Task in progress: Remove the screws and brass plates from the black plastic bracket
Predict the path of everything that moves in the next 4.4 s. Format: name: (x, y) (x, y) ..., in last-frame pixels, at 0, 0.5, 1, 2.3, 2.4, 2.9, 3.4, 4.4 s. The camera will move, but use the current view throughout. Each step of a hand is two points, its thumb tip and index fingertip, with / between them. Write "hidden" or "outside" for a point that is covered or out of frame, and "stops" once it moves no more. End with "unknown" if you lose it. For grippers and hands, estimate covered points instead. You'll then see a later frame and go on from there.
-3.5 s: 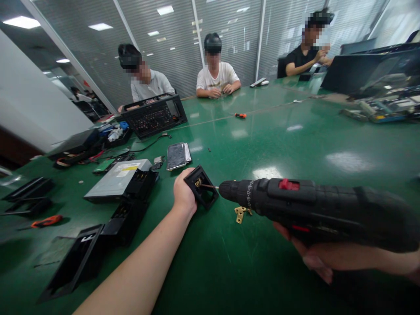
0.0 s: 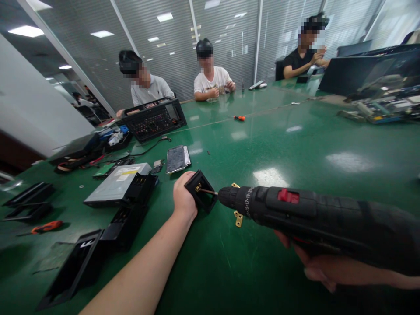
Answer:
right hand: (306, 282)/(288, 261) (303, 283)/(297, 269) (307, 286)/(285, 258) (304, 283)/(286, 259) (304, 283)/(285, 257) (305, 287)/(292, 262) (303, 284)/(289, 260) (305, 279)/(286, 250)

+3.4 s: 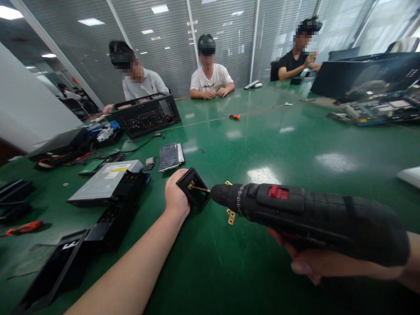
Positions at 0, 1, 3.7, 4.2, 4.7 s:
black and red cordless drill: (295, 219) (291, 216) (286, 214) hidden hidden
right hand: (291, 279)/(278, 256) (293, 273)/(276, 246) (284, 262)/(274, 248) unknown

